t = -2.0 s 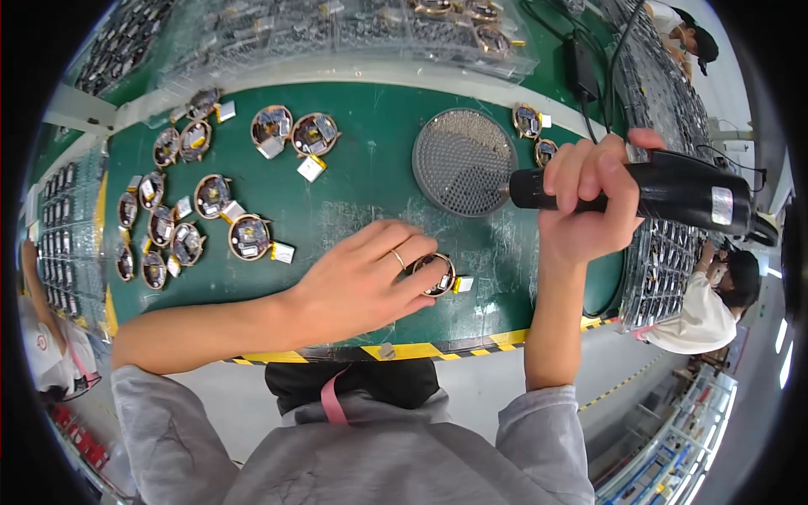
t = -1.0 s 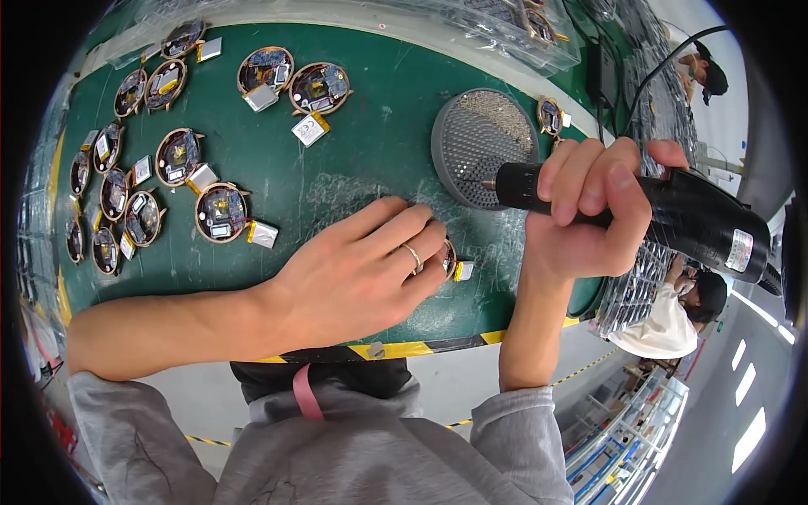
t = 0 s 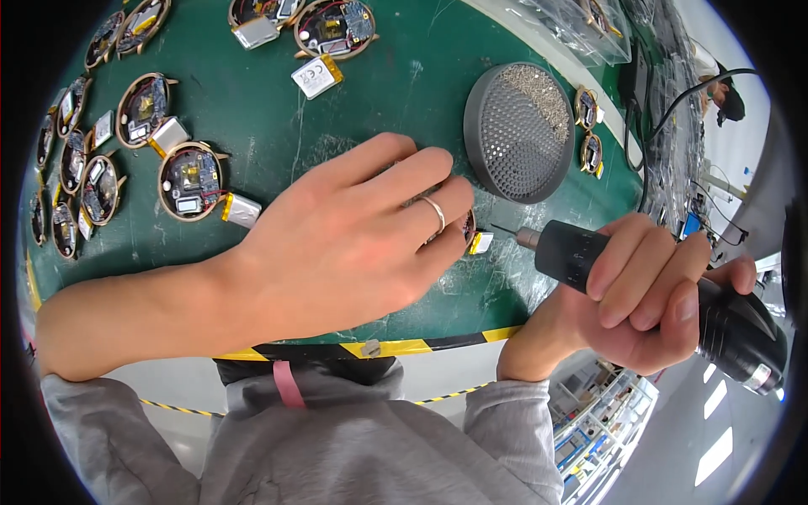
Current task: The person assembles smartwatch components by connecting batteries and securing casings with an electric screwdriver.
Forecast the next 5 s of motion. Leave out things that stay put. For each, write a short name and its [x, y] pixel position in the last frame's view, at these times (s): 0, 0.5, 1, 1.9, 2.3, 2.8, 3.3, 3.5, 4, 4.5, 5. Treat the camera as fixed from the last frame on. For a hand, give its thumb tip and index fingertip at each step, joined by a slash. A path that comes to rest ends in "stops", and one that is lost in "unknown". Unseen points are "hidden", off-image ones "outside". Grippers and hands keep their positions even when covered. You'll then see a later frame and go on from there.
black electric screwdriver: [656, 290] [627, 293] [606, 267] [659, 294] [654, 284] [650, 294] [652, 296] [652, 299] stops
open gold smartwatch case with battery: [452, 227] [453, 228] [452, 232] [447, 244] stops
left hand: [401, 257]/[440, 223] [400, 259]/[439, 223] [400, 262]/[441, 224] [421, 265]/[453, 230] [450, 255]/[441, 246] [431, 272]/[436, 262] [432, 275]/[434, 263] [432, 275]/[440, 262] [431, 270]/[440, 260] [429, 274]/[436, 263] [429, 272]/[442, 255]
right hand: [690, 309]/[749, 267] [659, 315]/[726, 277] [655, 284]/[707, 232] [695, 305]/[742, 263] [691, 292]/[734, 238] [679, 297]/[744, 238] [684, 302]/[751, 234] [685, 305]/[753, 240] [683, 320]/[735, 268] [678, 322]/[734, 265] [672, 320]/[733, 261]

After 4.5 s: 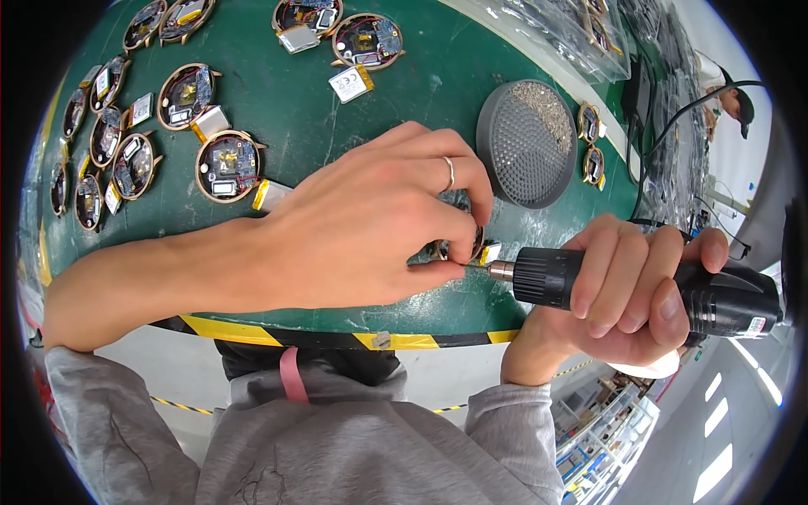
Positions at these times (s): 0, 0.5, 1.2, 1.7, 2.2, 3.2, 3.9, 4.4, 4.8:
black electric screwdriver: [641, 289] [642, 289] [628, 293] [608, 274] [648, 273] [662, 269] [645, 251] [652, 256] [649, 260]
left hand: [440, 269]/[447, 258] [440, 268]/[454, 250] [427, 268]/[465, 219] [424, 269]/[467, 222] [428, 268]/[471, 220] [459, 220]/[479, 201] [462, 226]/[476, 211] [458, 240]/[475, 215] [450, 231]/[445, 224]
right hand: [669, 307]/[718, 250] [664, 305]/[717, 247] [635, 303]/[704, 265] [616, 296]/[679, 269] [651, 283]/[726, 245] [701, 276]/[741, 240] [659, 236]/[706, 185] [676, 246]/[727, 198] [681, 252]/[732, 205]

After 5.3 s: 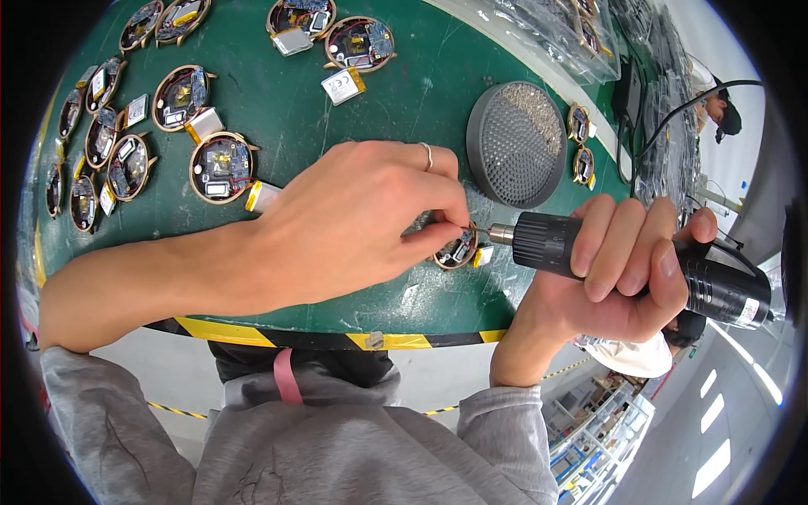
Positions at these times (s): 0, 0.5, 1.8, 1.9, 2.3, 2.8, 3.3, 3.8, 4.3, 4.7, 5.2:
black electric screwdriver: [634, 263] [626, 273] [668, 287] [667, 271] [670, 229] [668, 237] [673, 257] [638, 236] [617, 222] [600, 213] [637, 236]
open gold smartwatch case with battery: [454, 245] [455, 242] [455, 246] [451, 243] [524, 33] outside stops
open gold smartwatch case with battery: [359, 44] [359, 44] [359, 44] [359, 44] [359, 44] [359, 44] [428, 242] [437, 249] [457, 244] [452, 233] [430, 241]
left hand: [440, 230]/[437, 226] [425, 267]/[454, 218] [440, 265]/[459, 222] [437, 264]/[457, 219] [530, 69]/[511, 17] [330, 56]/[351, 32] [433, 242]/[448, 219] [448, 264]/[463, 241] [466, 261]/[455, 244] [459, 241]/[438, 230] [439, 246]/[428, 237]
right hand: [669, 260]/[719, 214] [641, 278]/[697, 230] [622, 281]/[679, 239] [653, 266]/[693, 221] [641, 212]/[665, 169] [645, 220]/[664, 170] [655, 238]/[681, 189] [645, 218]/[667, 169] [640, 198]/[651, 170] [644, 183]/[649, 160] [672, 210]/[680, 181]

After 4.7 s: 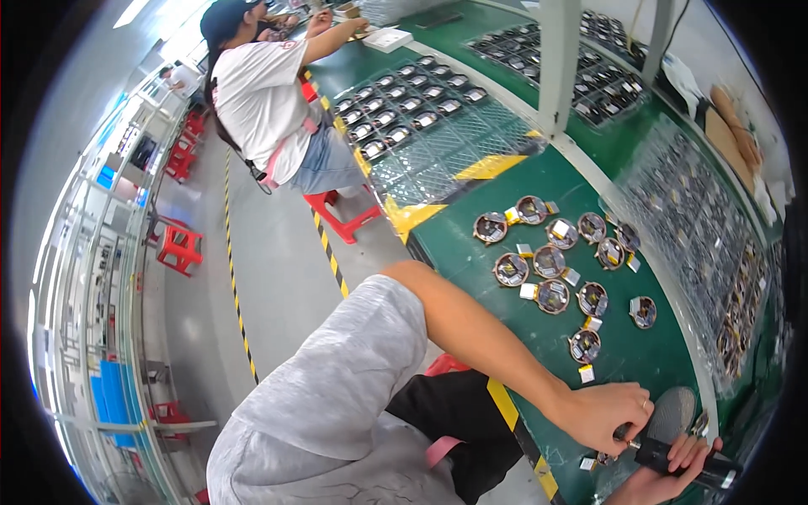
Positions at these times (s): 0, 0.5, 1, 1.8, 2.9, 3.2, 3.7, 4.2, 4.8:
black electric screwdriver: [682, 461] [691, 474] [695, 483] [690, 480] [689, 474] [687, 463] [692, 483] [691, 480] [684, 473]
left hand: [616, 451]/[615, 438] [612, 444]/[613, 436] [608, 450]/[617, 449] [605, 448]/[613, 444] [619, 444]/[625, 440] [615, 450]/[622, 447] [596, 443]/[626, 449] [590, 445]/[615, 444] [583, 439]/[611, 444]
right hand: [708, 448]/[717, 438] [713, 463]/[725, 448] [714, 475]/[729, 456] [709, 472]/[718, 464] [706, 466]/[722, 447] [699, 453]/[715, 433] [715, 474]/[726, 461] [713, 473]/[725, 455] [706, 469]/[721, 450]

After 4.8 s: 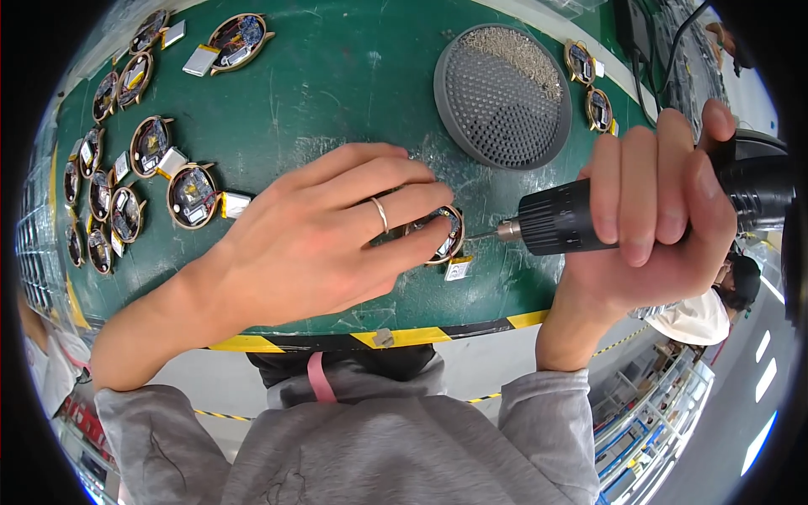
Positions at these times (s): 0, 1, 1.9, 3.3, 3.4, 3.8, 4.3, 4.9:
black electric screwdriver: [656, 206] [601, 254] [571, 282] [690, 170] [689, 172] [679, 220] [662, 236] [624, 253]
left hand: [386, 256]/[435, 225] [406, 245]/[424, 233] [403, 253]/[427, 234] [417, 219]/[445, 182] [416, 210]/[442, 175] [423, 196]/[424, 174] [422, 217]/[424, 187] [422, 246]/[438, 191]
right hand: [714, 178]/[724, 119] [639, 297]/[718, 228] [573, 377]/[743, 346] [716, 131]/[749, 95] [716, 129]/[749, 96] unknown

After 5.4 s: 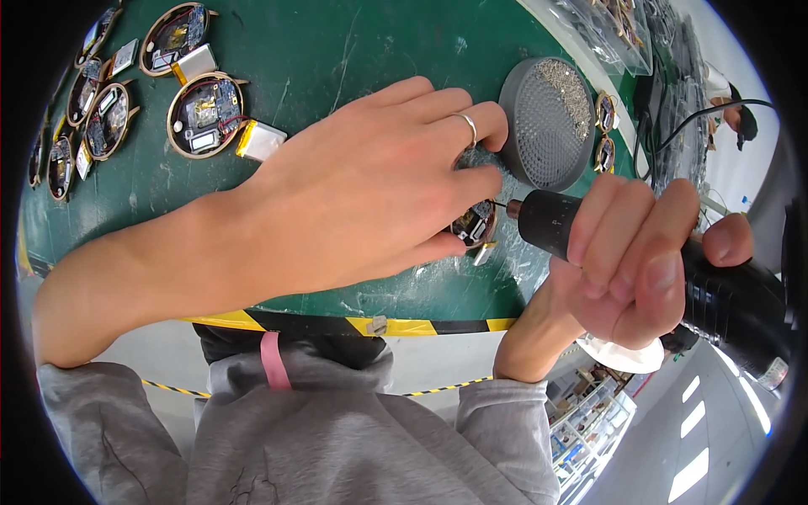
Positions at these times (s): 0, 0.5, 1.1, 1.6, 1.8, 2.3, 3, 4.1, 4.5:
black electric screwdriver: [656, 265] [686, 261] [684, 227] [671, 248] [676, 247] [651, 215] [667, 230] [668, 261] [666, 284]
left hand: [432, 238]/[479, 191] [433, 236]/[474, 191] [455, 232]/[457, 185] [472, 199]/[471, 183] [467, 193]/[475, 180] [481, 225]/[489, 195] [455, 221]/[469, 201] [460, 215]/[457, 200] [436, 237]/[474, 185]
right hand: [666, 272]/[725, 250] [717, 260]/[761, 229] [717, 203]/[744, 193] [722, 244]/[755, 205] [722, 242]/[750, 212] [689, 184]/[712, 142] [715, 214]/[728, 196] [723, 258]/[745, 230] [710, 275]/[751, 247]

